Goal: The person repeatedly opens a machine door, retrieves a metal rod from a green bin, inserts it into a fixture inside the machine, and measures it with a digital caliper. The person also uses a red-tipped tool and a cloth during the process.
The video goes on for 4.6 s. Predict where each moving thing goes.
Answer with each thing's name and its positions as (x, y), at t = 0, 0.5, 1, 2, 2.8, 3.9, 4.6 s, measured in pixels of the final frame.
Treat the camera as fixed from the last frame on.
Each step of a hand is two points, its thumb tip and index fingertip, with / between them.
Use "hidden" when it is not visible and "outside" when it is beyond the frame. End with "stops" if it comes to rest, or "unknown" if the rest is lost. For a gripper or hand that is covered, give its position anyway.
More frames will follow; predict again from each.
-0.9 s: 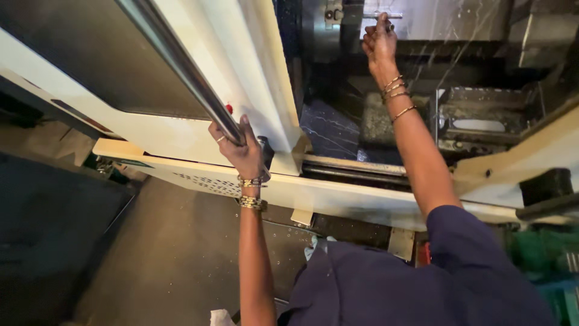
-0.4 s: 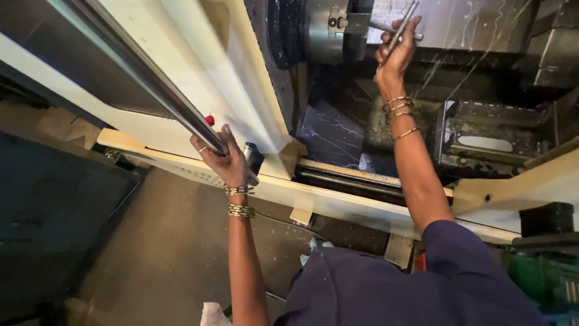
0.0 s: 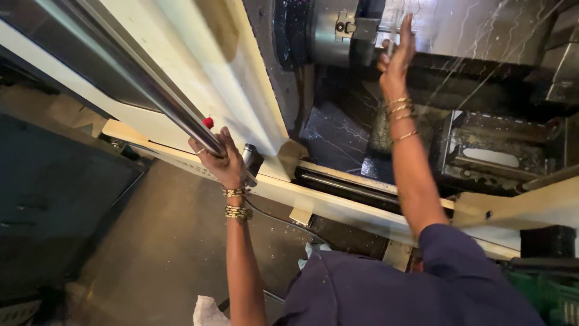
cream sliding machine door with window: (136, 81) (143, 90) (149, 95) (148, 106) (185, 132) (341, 124) (365, 132)
metal T-handle tool: (394, 34) (406, 31) (401, 34) (371, 132) hidden outside outside
left hand: (224, 128)/(209, 124) (220, 126)/(206, 125) (222, 125)/(207, 123) (238, 129)/(238, 125) (223, 119)/(237, 132) (419, 172)/(413, 174) (521, 206)/(503, 187)
right hand: (412, 9)/(398, 16) (395, 12)/(397, 10) (383, 37)/(388, 34) (358, 133)/(363, 133) unknown

